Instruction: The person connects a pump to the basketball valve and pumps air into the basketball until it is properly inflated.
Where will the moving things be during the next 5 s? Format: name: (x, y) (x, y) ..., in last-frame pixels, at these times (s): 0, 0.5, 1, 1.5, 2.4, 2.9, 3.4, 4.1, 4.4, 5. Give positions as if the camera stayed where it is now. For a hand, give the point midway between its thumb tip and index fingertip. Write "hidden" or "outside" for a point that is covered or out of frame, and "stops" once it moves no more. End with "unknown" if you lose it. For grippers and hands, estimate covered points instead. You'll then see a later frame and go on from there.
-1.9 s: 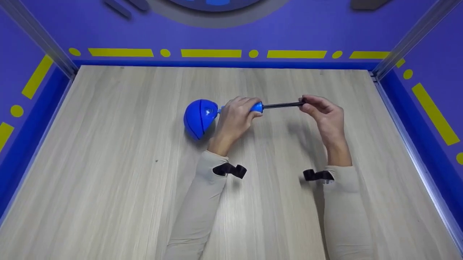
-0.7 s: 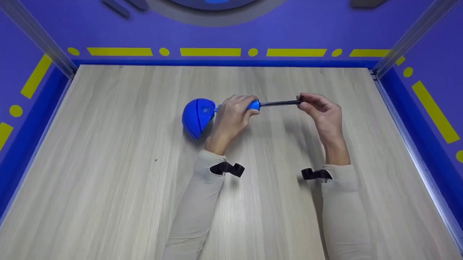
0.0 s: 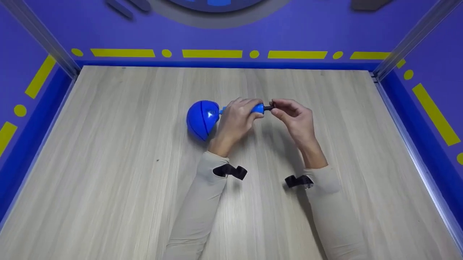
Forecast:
right hand: (276, 109) (301, 105) (273, 111) (301, 105) (285, 108) (284, 109) (275, 110) (280, 110) (269, 113) (295, 107)

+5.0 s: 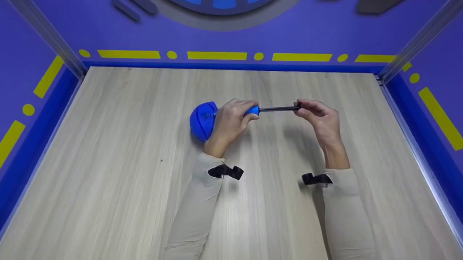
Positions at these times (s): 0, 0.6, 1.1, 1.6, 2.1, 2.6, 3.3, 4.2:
right hand: (299, 109) (276, 114) (302, 108) (274, 114) (273, 113) (274, 115) (291, 110) (287, 111)

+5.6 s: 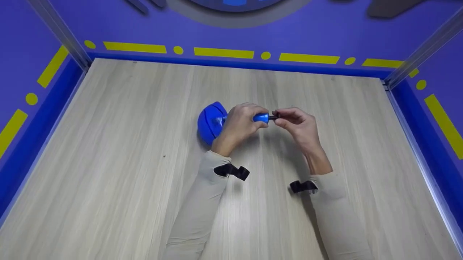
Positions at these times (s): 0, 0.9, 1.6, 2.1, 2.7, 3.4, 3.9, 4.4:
right hand: (279, 119) (298, 117) (292, 121) (282, 119) (307, 115) (302, 116) (291, 116) (297, 116)

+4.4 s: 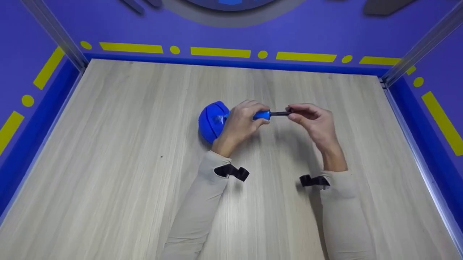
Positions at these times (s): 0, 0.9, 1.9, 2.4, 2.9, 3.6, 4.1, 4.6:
right hand: (293, 115) (281, 115) (280, 116) (307, 111) (289, 114) (301, 111) (289, 114) (291, 113)

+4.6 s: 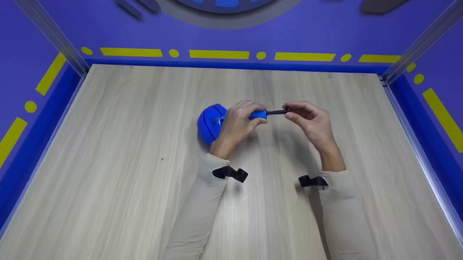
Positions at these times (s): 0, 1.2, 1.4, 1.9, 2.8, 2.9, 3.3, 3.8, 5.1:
right hand: (290, 113) (292, 110) (310, 106) (279, 113) (297, 110) (288, 112) (279, 115) (306, 107) (292, 110)

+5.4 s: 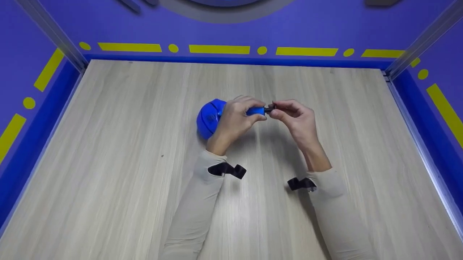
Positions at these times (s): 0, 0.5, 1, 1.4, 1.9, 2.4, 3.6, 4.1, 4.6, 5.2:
right hand: (276, 111) (303, 103) (277, 109) (286, 107) (294, 103) (280, 108) (282, 107) (302, 101) (278, 109) (305, 101)

